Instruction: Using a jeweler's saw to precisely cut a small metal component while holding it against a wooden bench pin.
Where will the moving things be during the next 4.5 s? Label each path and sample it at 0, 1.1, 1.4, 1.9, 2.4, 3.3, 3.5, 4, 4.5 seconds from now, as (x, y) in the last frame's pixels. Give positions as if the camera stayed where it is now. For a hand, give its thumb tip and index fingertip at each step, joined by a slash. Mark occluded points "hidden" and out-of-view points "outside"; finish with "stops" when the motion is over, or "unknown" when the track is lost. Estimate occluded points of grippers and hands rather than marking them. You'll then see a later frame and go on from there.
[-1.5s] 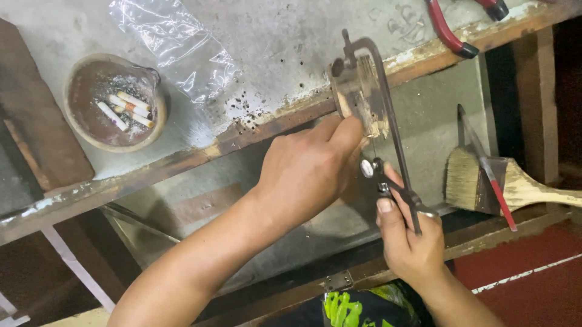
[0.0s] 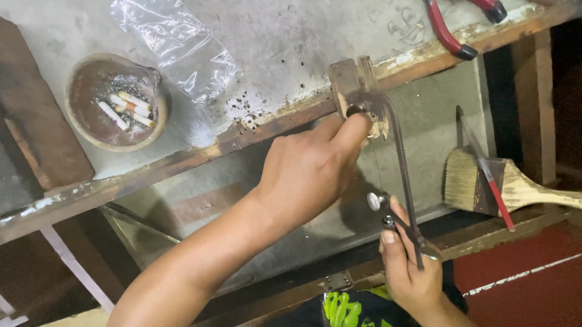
jeweler's saw: (406, 186) (394, 152) (390, 144) (390, 150) (394, 174) (395, 159) (394, 151) (401, 176) (396, 143)
left hand: (331, 156)/(346, 142) (342, 148)/(372, 133) (336, 148)/(370, 137) (347, 148)/(371, 133) (331, 151)/(376, 128) (338, 153)/(370, 138) (339, 155)/(374, 130) (331, 151)/(372, 134) (338, 149)/(372, 135)
right hand: (389, 239)/(393, 205) (389, 212)/(391, 176) (385, 200)/(389, 165) (386, 207)/(391, 173) (392, 228)/(397, 197) (389, 213)/(393, 179) (385, 215)/(392, 178) (388, 228)/(394, 191) (383, 200)/(387, 163)

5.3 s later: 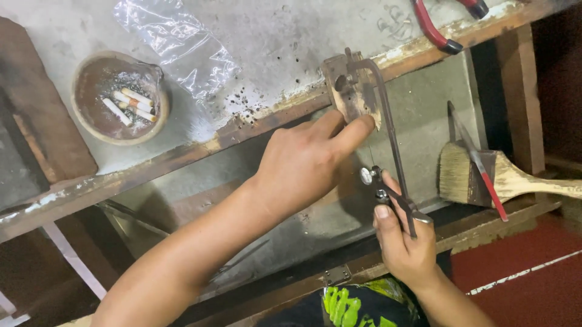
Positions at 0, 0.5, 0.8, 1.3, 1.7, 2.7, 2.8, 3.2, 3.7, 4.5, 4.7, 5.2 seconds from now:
jeweler's saw: (396, 154) (449, 169) (462, 176) (474, 184) stops
small thin copper-colored metal piece: hidden hidden hidden hidden hidden hidden hidden (346, 147) (348, 202) (351, 211) (350, 212) (355, 215)
left hand: (335, 147)/(365, 125) (342, 144)/(351, 126) (346, 135)/(363, 123) (337, 129)/(350, 137) (340, 128)/(360, 129) (338, 132)/(361, 134) (337, 129)/(359, 135) (356, 149)/(358, 140) (377, 221)/(371, 206) (385, 240)/(381, 210) (383, 238)/(379, 210) (385, 240)/(385, 212)
right hand: (383, 212)/(384, 175) (404, 230)/(412, 193) (419, 238)/(429, 202) (424, 239)/(438, 205) stops

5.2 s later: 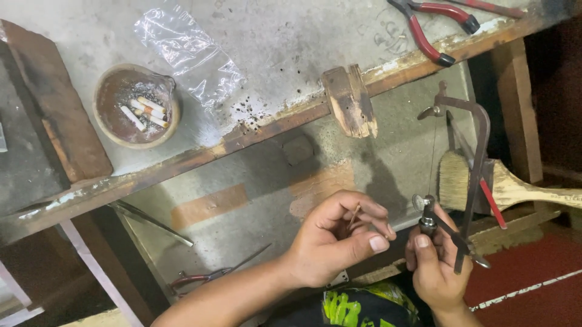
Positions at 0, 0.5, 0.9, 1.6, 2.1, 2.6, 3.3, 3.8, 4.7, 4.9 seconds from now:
jeweler's saw: (473, 188) (474, 188) (479, 190) (512, 196) (507, 195) (456, 187) (397, 177) (401, 178) (393, 183) (393, 184)
small thin copper-colored metal piece: (353, 217) (358, 216) (357, 209) (405, 139) (397, 138) (353, 158) (352, 136) stops
left hand: (382, 242)/(382, 215) (383, 238)/(386, 218) (385, 234)/(383, 209) (383, 150)/(393, 142) (377, 147)/(390, 135) (347, 160)/(340, 159) (350, 139)/(327, 151) stops
right hand: (423, 240)/(436, 207) (422, 238)/(435, 206) (424, 240)/(436, 207) (433, 244)/(449, 213) (431, 243)/(446, 210) (415, 246)/(429, 211) (386, 230)/(389, 198) (390, 232)/(389, 200) stops

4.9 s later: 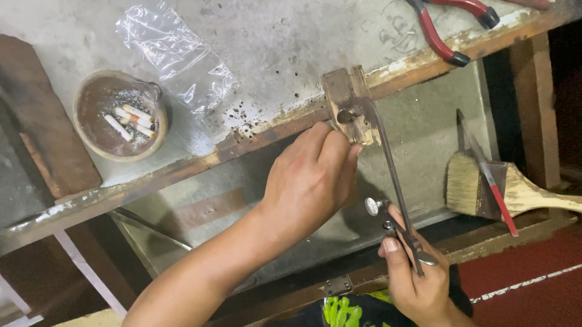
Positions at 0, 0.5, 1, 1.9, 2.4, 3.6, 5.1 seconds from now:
jeweler's saw: (398, 191) (399, 191) (399, 190) (394, 176) (398, 168) (401, 170) (397, 145)
left hand: (355, 147)/(333, 163) (354, 148)/(333, 162) (355, 148)/(333, 161) (334, 165)/(336, 165) (331, 166)/(334, 166) (332, 157)/(335, 165) (337, 156)/(337, 163)
right hand: (393, 243)/(394, 212) (392, 244)/(394, 212) (391, 244)/(394, 210) (385, 232)/(388, 198) (385, 228)/(389, 191) (388, 233)/(391, 194) (383, 206)/(388, 168)

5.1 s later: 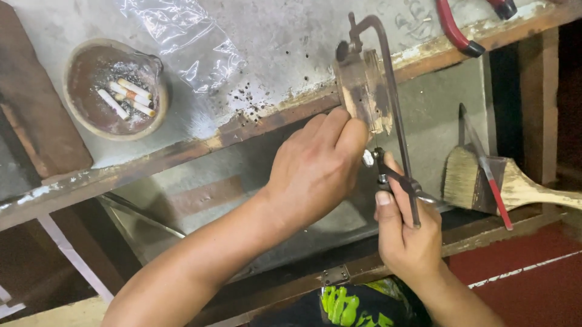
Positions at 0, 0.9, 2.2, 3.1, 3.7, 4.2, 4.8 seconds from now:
jeweler's saw: (401, 136) (404, 140) (403, 136) (407, 140) (412, 183) (406, 167) (404, 138)
left hand: (342, 145)/(343, 151) (341, 141)/(341, 153) (342, 145)/(343, 151) (340, 142)/(342, 153) (338, 141)/(345, 148) (342, 153)/(370, 127) (352, 141)/(374, 124)
right hand: (385, 198)/(391, 160) (387, 201)/(392, 162) (385, 199)/(391, 160) (387, 202)/(390, 163) (388, 236)/(396, 202) (386, 225)/(391, 191) (386, 200)/(390, 162)

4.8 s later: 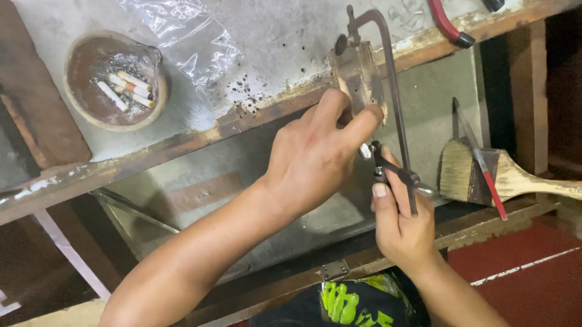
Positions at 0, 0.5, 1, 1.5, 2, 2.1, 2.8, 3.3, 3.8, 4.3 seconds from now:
jeweler's saw: (400, 129) (400, 148) (402, 164) (396, 144) (395, 121) (394, 145) (396, 126) (408, 171) (464, 181) (473, 183)
left hand: (349, 131)/(370, 113) (345, 143)/(374, 116) (338, 146)/(374, 120) (346, 144)/(371, 120) (346, 137)/(368, 124) (345, 144)/(369, 122) (345, 151)/(367, 126) (341, 137)/(358, 121) (328, 142)/(343, 133) (338, 130)/(349, 129)
right hand: (383, 191)/(387, 154) (383, 207)/(389, 171) (387, 218)/(392, 184) (384, 200)/(390, 164) (380, 186)/(386, 149) (384, 207)/(391, 170) (381, 189)/(388, 153) (391, 229)/(396, 193) (407, 242)/(418, 205) (411, 241)/(423, 205)

